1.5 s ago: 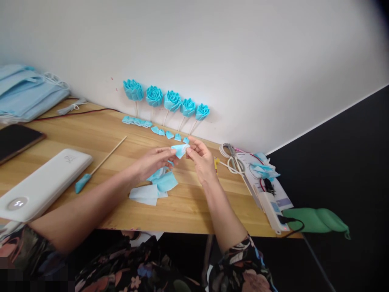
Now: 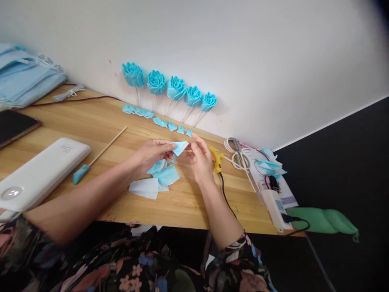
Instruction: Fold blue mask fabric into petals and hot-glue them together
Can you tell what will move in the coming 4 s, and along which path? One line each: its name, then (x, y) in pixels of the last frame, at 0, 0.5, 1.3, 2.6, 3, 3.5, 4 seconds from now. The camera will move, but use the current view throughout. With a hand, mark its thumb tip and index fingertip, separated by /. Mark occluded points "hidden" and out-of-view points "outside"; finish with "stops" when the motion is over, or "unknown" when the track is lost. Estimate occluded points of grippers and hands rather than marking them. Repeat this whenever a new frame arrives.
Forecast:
right hand: (193, 143)/(191, 135) (185, 149)/(187, 135) (188, 146)/(184, 143) (186, 149)/(178, 145) (188, 150)/(178, 145) stops

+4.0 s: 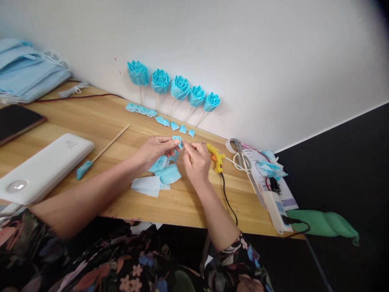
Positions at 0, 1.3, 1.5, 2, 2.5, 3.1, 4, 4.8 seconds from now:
small blue fabric petal: (178, 142) (177, 148) (176, 148) (182, 143) (181, 147) (185, 146) (182, 145) (182, 145)
left hand: (182, 141)/(180, 149) (180, 147)/(176, 151) (179, 146)/(176, 150) (183, 148)/(180, 151) (181, 153)/(176, 156) (182, 149)/(177, 152) stops
right hand: (189, 150)/(179, 141) (182, 151)/(180, 139) (180, 152)/(177, 140) (184, 148)/(184, 137) (186, 147)/(184, 136) (184, 149)/(186, 133) (185, 148)/(186, 134) (188, 145)/(191, 131)

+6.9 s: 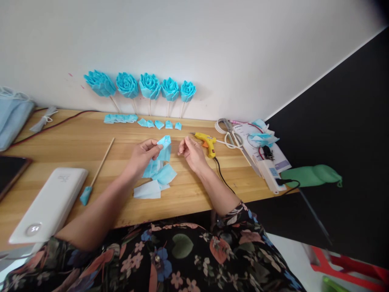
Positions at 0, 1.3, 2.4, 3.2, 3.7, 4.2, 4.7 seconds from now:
small blue fabric petal: (165, 142) (164, 141) (164, 142) (169, 150) (184, 149) (179, 156) (170, 162)
left hand: (164, 146)/(158, 150) (163, 146)/(159, 150) (164, 146)/(158, 150) (170, 154)/(164, 156) (168, 149)/(164, 153) (166, 146)/(163, 149) (163, 147)/(161, 150)
right hand: (187, 136)/(182, 145) (180, 142)/(181, 147) (181, 141)/(184, 147) (170, 142)/(167, 137) (176, 143)/(172, 143) (174, 150)/(165, 146) (168, 153)/(160, 146)

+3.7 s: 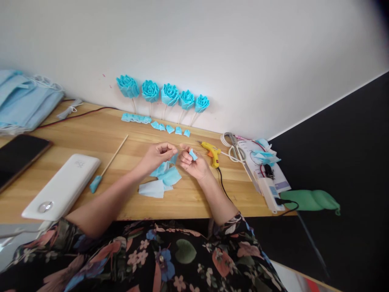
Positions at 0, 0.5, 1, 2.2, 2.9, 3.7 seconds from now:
small blue fabric petal: (193, 154) (187, 159) (178, 164) (188, 160) (182, 161) (185, 159)
right hand: (186, 147)/(182, 147) (184, 153)/(175, 149) (178, 155)/(171, 148) (185, 153)/(177, 152) (183, 151)/(174, 151) (186, 150)/(173, 149)

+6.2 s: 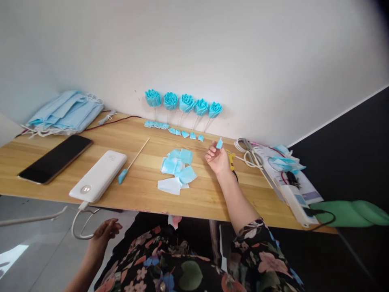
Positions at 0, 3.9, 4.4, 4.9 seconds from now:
small blue fabric petal: (219, 144) (202, 152) (203, 153) (197, 157)
right hand: (215, 144)/(214, 144) (201, 147)/(200, 149) (200, 149)/(200, 149) (200, 149)/(197, 147)

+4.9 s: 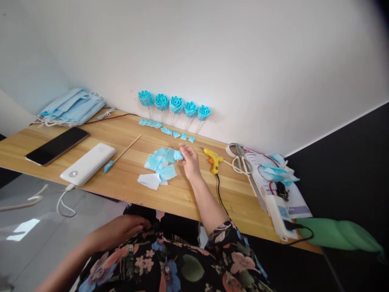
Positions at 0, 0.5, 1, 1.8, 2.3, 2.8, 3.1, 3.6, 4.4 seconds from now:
small blue fabric petal: (178, 155) (176, 151) (176, 135) (177, 142) (176, 145) (176, 147) (176, 147) (175, 144) (175, 142)
left hand: (147, 226)/(151, 228) (171, 153)/(172, 153) (171, 134)/(167, 139) (170, 138)/(170, 147) (173, 145)/(170, 147) stops
right hand: (181, 148)/(180, 146) (179, 144)/(178, 138) (196, 129)/(186, 131) (177, 144)/(177, 149) (183, 140)/(180, 138) (176, 145)/(177, 137) (183, 139)/(180, 134) (188, 139)/(185, 138) (186, 139)/(183, 138)

